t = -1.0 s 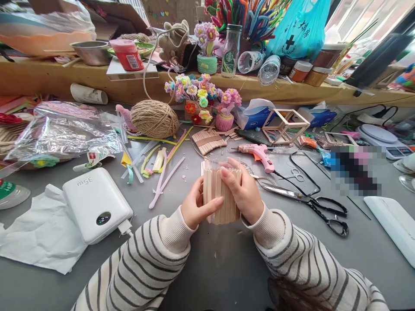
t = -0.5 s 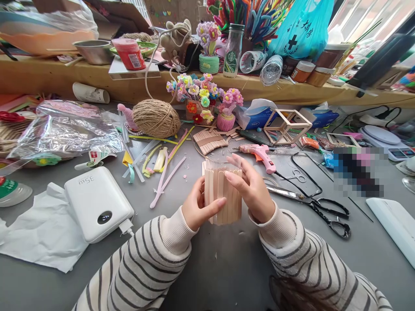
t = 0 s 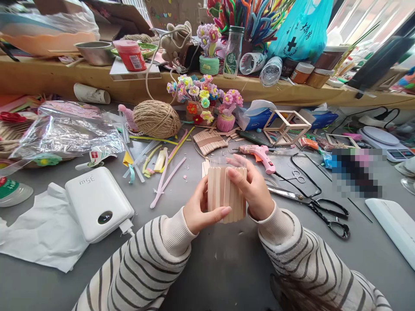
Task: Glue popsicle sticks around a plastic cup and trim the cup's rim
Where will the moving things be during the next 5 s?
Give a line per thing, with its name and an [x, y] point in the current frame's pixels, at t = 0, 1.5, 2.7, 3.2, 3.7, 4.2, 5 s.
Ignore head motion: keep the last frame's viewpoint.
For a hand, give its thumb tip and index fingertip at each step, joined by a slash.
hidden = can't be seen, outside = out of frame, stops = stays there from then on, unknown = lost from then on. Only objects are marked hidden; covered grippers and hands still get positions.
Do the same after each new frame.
plastic cup covered with popsicle sticks: [226, 193] [218, 191] [182, 168] [187, 171] [188, 171] [191, 173] [199, 178]
wooden popsicle stick: hidden hidden [239, 174] [239, 172] [247, 167] [247, 166] [244, 174]
left hand: [230, 208]/[221, 173] [213, 192]/[229, 190] [171, 172]/[184, 154] [181, 174]/[190, 158] [184, 174]/[183, 154] [188, 176]/[196, 159] [198, 181]/[208, 171]
right hand: [229, 170]/[233, 155] [223, 232]/[224, 159] [244, 168]/[241, 156] [240, 169]/[241, 172] [245, 162]/[243, 157] [243, 163]/[238, 157] [243, 170]/[235, 171]

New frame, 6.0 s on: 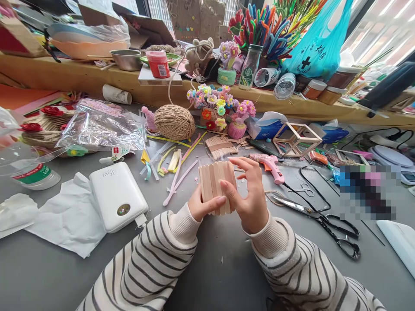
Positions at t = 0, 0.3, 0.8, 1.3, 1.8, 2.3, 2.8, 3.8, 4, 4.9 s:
plastic cup covered with popsicle sticks: [217, 186] [218, 188] [218, 186] [219, 186] [220, 187] [220, 189] [220, 188] [221, 188] [220, 188] [229, 197]
wooden popsicle stick: [228, 186] [223, 189] [220, 188] [223, 188] [225, 190] [223, 191] [224, 190] [224, 191] [224, 190] [242, 195]
left hand: [225, 196]/[226, 176] [224, 196]/[222, 170] [224, 195]/[223, 169] [225, 197]/[220, 169] [223, 198]/[220, 175] [225, 198]/[222, 172] [225, 199]/[221, 172] [226, 199]/[223, 172] [226, 198]/[223, 172] [234, 205]/[218, 181]
right hand: [223, 182]/[229, 161] [221, 192]/[225, 158] [218, 222]/[226, 163] [222, 223]/[224, 168] [220, 227]/[229, 165] [221, 224]/[226, 166] [220, 228]/[236, 161] [220, 225]/[231, 162] [220, 220]/[231, 164] [236, 228]/[258, 166]

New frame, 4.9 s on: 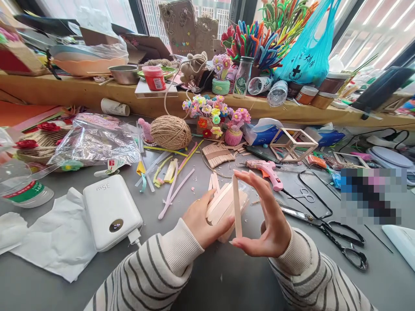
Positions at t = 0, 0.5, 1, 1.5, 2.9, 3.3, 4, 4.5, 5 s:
plastic cup covered with popsicle sticks: [226, 207] [228, 216] [228, 216] [228, 216] [228, 216] [228, 216] [228, 216] [228, 216] [231, 206]
wooden popsicle stick: [237, 206] [230, 210] [232, 214] [233, 208] [239, 196] [240, 193] [230, 213] [225, 227] [267, 190]
left hand: [231, 217]/[215, 190] [218, 191]/[222, 182] [216, 196]/[225, 186] [217, 192]/[221, 184] [213, 194]/[221, 187] [206, 187]/[208, 182] [206, 182]/[218, 184] [229, 203]/[233, 220] [249, 218]/[219, 184]
right hand: [232, 242]/[251, 177] [228, 251]/[238, 177] [235, 257]/[241, 174] [243, 238]/[229, 192] [262, 203]/[239, 191] [269, 195]/[241, 188] [236, 242]/[227, 212] [216, 268]/[229, 195] [252, 217]/[284, 159]

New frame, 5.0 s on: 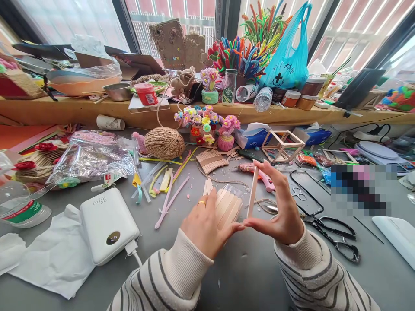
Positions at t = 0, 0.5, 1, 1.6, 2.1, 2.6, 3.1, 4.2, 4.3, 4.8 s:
plastic cup covered with popsicle sticks: [224, 210] [217, 209] [233, 220] [224, 211] [223, 210] [223, 211] [223, 211] [221, 211] stops
wooden popsicle stick: [252, 193] [245, 199] [248, 189] [226, 216] [229, 213] stops
left hand: [242, 221]/[213, 190] [222, 206]/[213, 196] [227, 208]/[239, 200] [220, 202]/[229, 191] [220, 203]/[223, 190] [231, 214]/[223, 192] [230, 213]/[224, 190] [229, 213]/[220, 191] [229, 212]/[221, 191] [232, 215]/[217, 190]
right hand: [241, 219]/[264, 163] [237, 227]/[250, 173] [244, 213]/[258, 168] [221, 258]/[229, 185] [225, 245]/[230, 183] [224, 245]/[227, 184] [224, 251]/[231, 182] [224, 258]/[233, 184] [224, 256]/[233, 183] [225, 250]/[236, 185]

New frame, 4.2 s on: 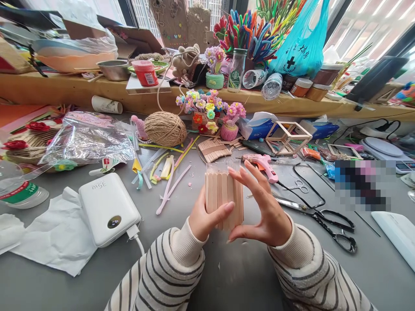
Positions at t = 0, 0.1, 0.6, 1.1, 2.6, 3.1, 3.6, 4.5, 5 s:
plastic cup covered with popsicle sticks: [224, 200] [224, 200] [223, 198] [222, 193] [219, 195] [219, 195] [220, 195] [222, 192] [213, 178]
wooden popsicle stick: [231, 201] [231, 201] [232, 200] [239, 199] hidden hidden hidden [242, 193] [265, 176]
left hand: [233, 201]/[223, 180] [234, 201]/[223, 180] [236, 204]/[220, 179] [236, 207]/[215, 177] [232, 219]/[197, 182] unknown
right hand: [227, 246]/[240, 172] [226, 244]/[240, 171] [228, 237]/[243, 173] [229, 237]/[261, 180] [235, 226]/[267, 227] [237, 230]/[250, 261] [232, 226]/[234, 224] [236, 223]/[255, 166] [280, 191]/[269, 159]

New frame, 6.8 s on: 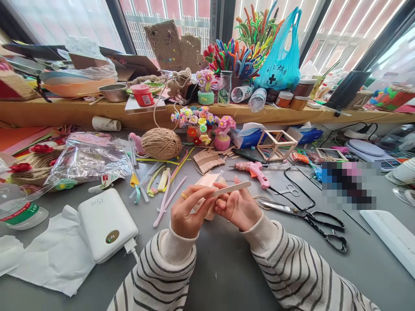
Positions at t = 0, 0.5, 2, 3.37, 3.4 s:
wooden popsicle stick: [231, 188] [215, 178] [226, 208] [223, 210] [222, 210]
pink hot glue gun: [254, 171] [251, 168] [251, 193] [247, 195] [247, 195]
left hand: [211, 196]/[215, 191] [201, 191]/[202, 186] [218, 211]/[218, 197] stops
right hand: [233, 177]/[216, 185] [250, 170]/[253, 173] [252, 199]/[257, 194] [253, 201]/[253, 195] [253, 201]/[253, 195]

